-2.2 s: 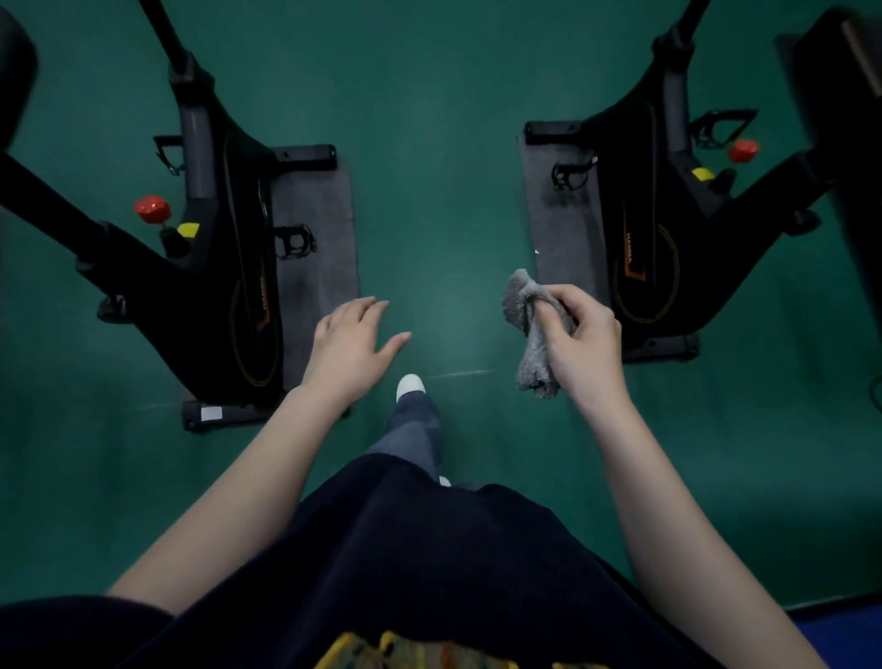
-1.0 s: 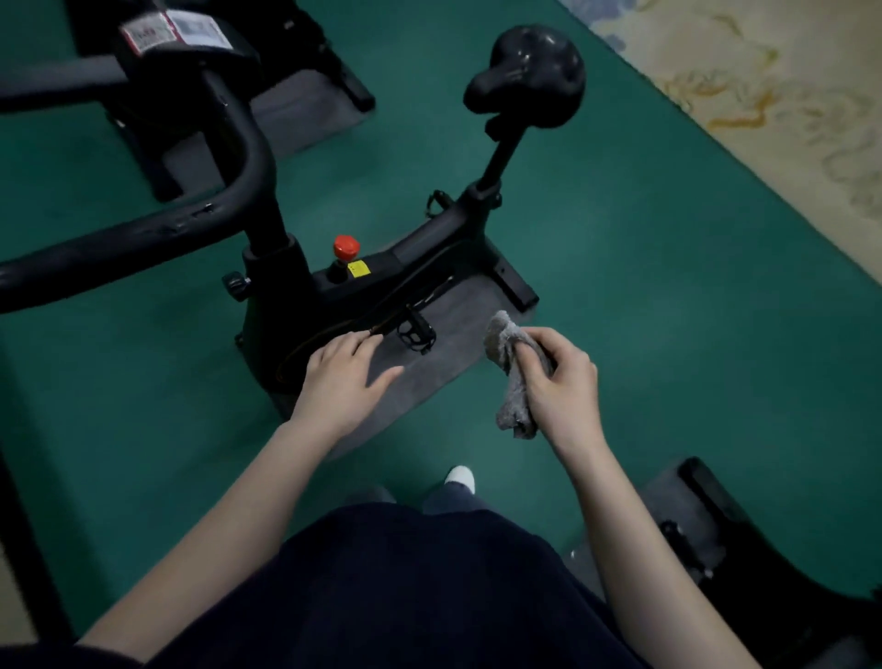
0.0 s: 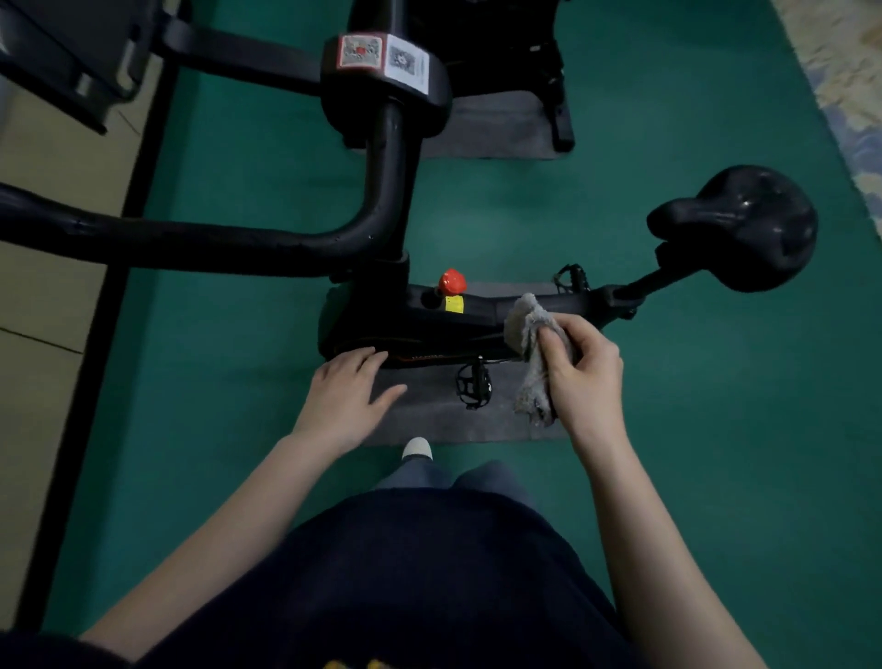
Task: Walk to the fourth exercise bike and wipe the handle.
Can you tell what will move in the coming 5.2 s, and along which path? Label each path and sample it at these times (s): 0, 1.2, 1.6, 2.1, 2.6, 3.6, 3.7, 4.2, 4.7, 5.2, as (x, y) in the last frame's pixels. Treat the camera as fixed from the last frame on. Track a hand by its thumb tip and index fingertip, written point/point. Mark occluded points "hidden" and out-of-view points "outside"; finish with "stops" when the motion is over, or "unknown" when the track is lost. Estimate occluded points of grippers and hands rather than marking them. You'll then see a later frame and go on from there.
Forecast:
gray cleaning cloth: (532, 355) (237, 155) outside outside outside outside (30, 194) (32, 189) outside outside
left hand: (403, 382)/(384, 346) (97, 308)/(49, 307) outside outside outside outside outside outside (60, 247)/(31, 242) (77, 241)/(51, 245)
right hand: (545, 329)/(530, 322) (202, 110)/(162, 107) outside outside outside outside outside outside outside outside

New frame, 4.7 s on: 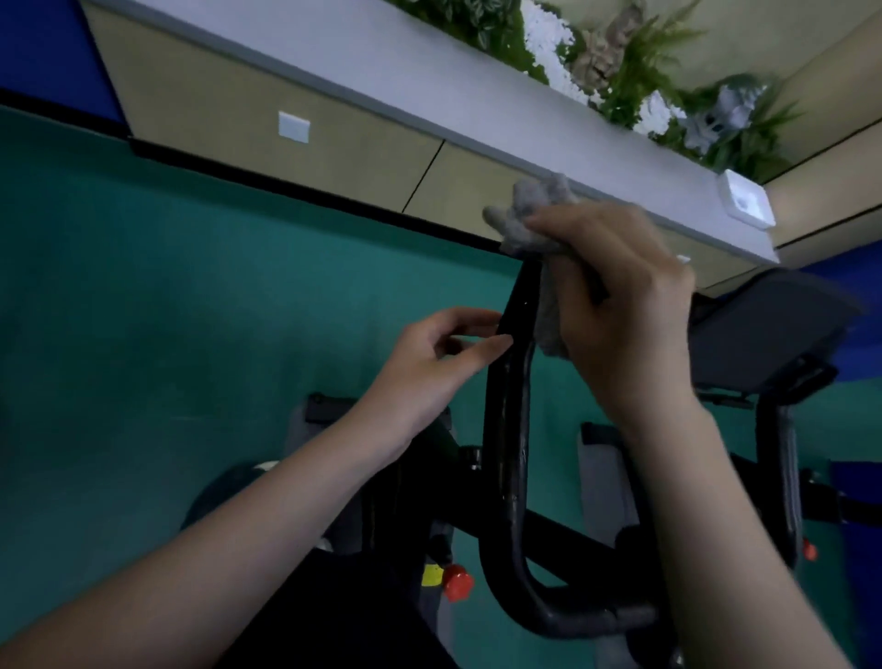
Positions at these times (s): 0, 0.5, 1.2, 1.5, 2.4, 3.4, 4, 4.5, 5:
gray cleaning cloth: (542, 248) (512, 309) (510, 317) (503, 269) (538, 295) (564, 275) (516, 402) (518, 386) (516, 396)
left hand: (506, 336)/(510, 319) (511, 349)/(507, 329) (510, 362)/(505, 341) (510, 360)/(505, 341) (498, 359)/(503, 343) (528, 310)/(538, 267) (560, 295)/(575, 283) (576, 289)/(555, 295) (576, 294)/(559, 299)
right hand: (572, 242)/(542, 222) (496, 293)/(486, 290) (486, 283)/(471, 288) (497, 244)/(486, 239) (564, 268)/(533, 247) (587, 252)/(560, 235) (550, 367)/(542, 344) (538, 376)/(549, 363) (528, 395)/(537, 379)

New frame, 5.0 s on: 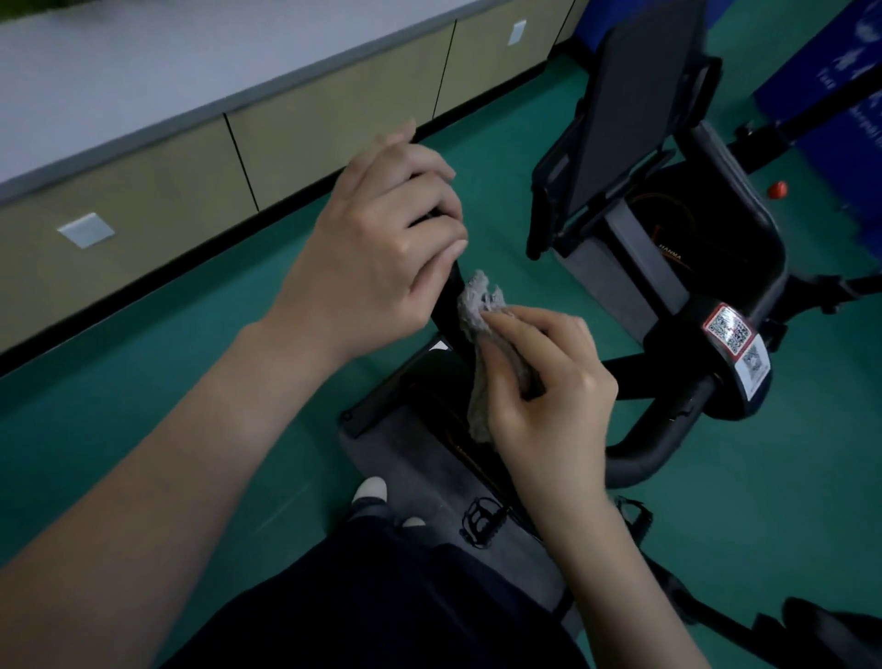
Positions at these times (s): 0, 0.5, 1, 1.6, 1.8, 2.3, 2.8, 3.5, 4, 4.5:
gray cleaning cloth: (485, 345) (518, 373) (529, 361) (541, 375) (547, 394) (516, 366) (541, 396) (567, 438) (516, 370) (495, 322)
left hand: (457, 221)/(447, 232) (481, 265)/(468, 275) (473, 263)/(461, 275) (472, 266)/(460, 275) (472, 263)/(460, 275) (469, 265)/(457, 275) (471, 258)/(453, 273) (459, 284)/(462, 278) (443, 276)/(463, 270) (446, 283)/(458, 274)
right hand: (493, 335)/(489, 316) (518, 322)/(502, 320) (507, 314)/(495, 331) (508, 331)/(511, 361) (528, 346)/(525, 357) (525, 368)/(525, 360) (557, 403)/(557, 391) (571, 443)/(582, 443) (513, 375)/(526, 369) (468, 342)/(475, 324)

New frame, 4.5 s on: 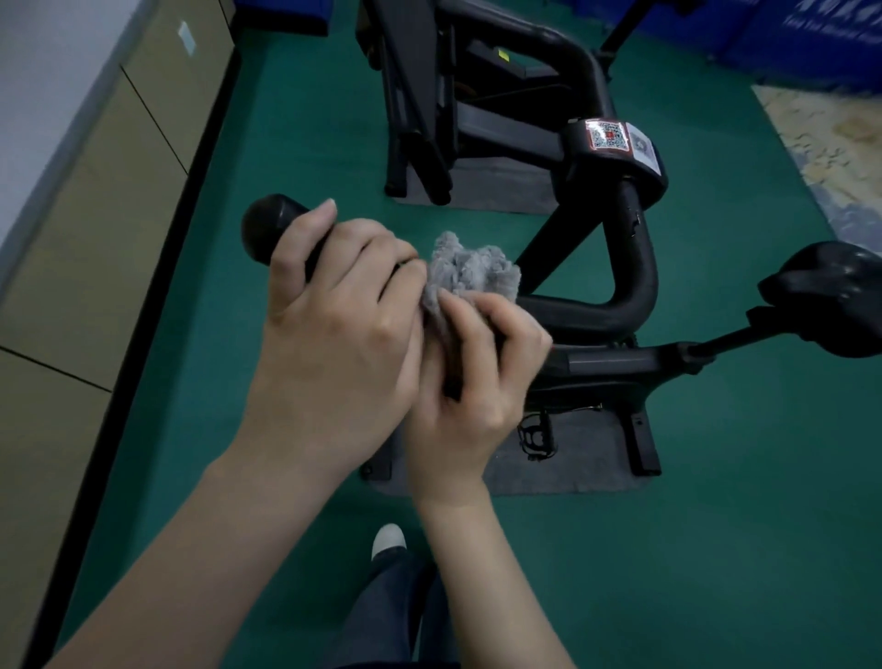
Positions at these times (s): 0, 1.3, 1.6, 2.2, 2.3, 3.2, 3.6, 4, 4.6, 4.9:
gray cleaning cloth: (466, 281) (420, 369) (491, 372) (548, 385) (591, 381) (636, 300) (592, 286) (607, 290) (643, 245) (652, 263)
left hand: (403, 286)/(399, 271) (407, 288)/(403, 269) (414, 285)/(407, 270) (528, 327)/(521, 290) (525, 325)/(520, 291) (564, 327)/(540, 294) (574, 329)/(544, 297) (591, 313)/(548, 291) (635, 307)/(589, 297) (649, 306)/(613, 293)
right hand: (459, 318)/(451, 298) (423, 342)/(421, 327) (516, 347)/(517, 327) (581, 365)/(578, 351) (627, 366)/(635, 349) (651, 298)/(641, 279) (586, 268)/(556, 275) (605, 275)/(584, 288) (664, 241)/(646, 234) (662, 264)/(651, 250)

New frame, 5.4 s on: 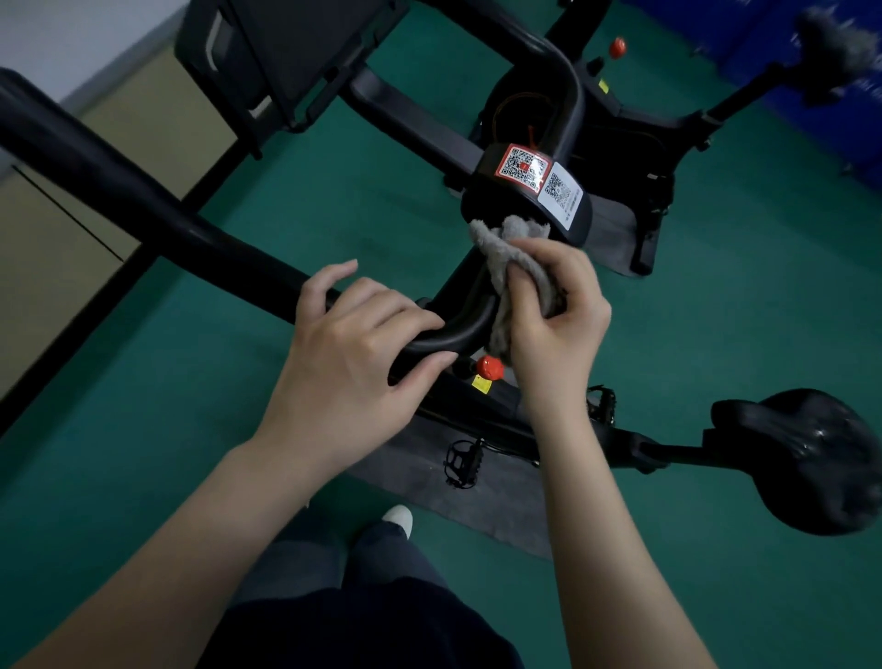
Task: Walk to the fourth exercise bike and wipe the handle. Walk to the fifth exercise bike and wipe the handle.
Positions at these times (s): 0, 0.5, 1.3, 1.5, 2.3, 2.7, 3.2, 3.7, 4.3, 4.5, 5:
gray cleaning cloth: (510, 269) (529, 247) (516, 338) (555, 244) (471, 266) (468, 286) (545, 297) (477, 362) outside outside outside
left hand: (450, 347)/(432, 327) (448, 352)/(432, 324) (486, 342)/(467, 308) (482, 344)/(464, 311) (486, 343)/(449, 325) (490, 350)/(452, 326) (489, 352)/(455, 319) (402, 476)/(350, 433) outside outside outside
right hand: (519, 270)/(511, 255) (540, 253)/(536, 233) (525, 321)/(528, 311) (567, 234)/(559, 216) (459, 244)/(438, 254) (462, 276)/(444, 277) (540, 272)/(534, 258) (471, 328)/(462, 322) outside outside unknown

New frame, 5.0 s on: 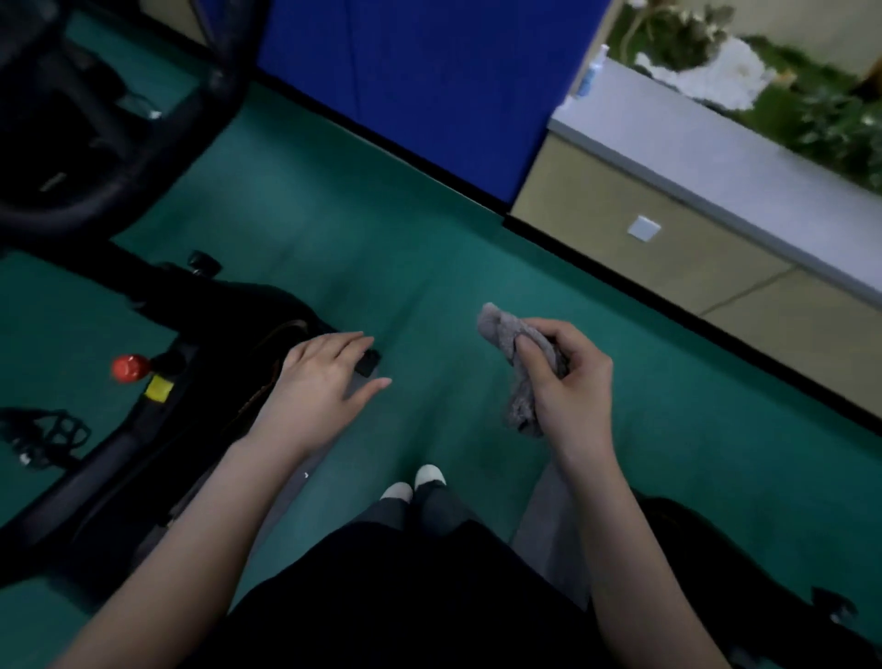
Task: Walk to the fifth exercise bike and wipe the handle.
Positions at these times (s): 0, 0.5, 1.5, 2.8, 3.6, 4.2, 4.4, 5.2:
gray cleaning cloth: (518, 361) (437, 331) (99, 345) outside outside outside outside outside
left hand: (388, 377)/(373, 332) (324, 383)/(286, 354) outside outside outside outside outside outside
right hand: (519, 339)/(516, 331) (428, 309)/(418, 303) (101, 326)/(81, 315) outside outside outside outside outside

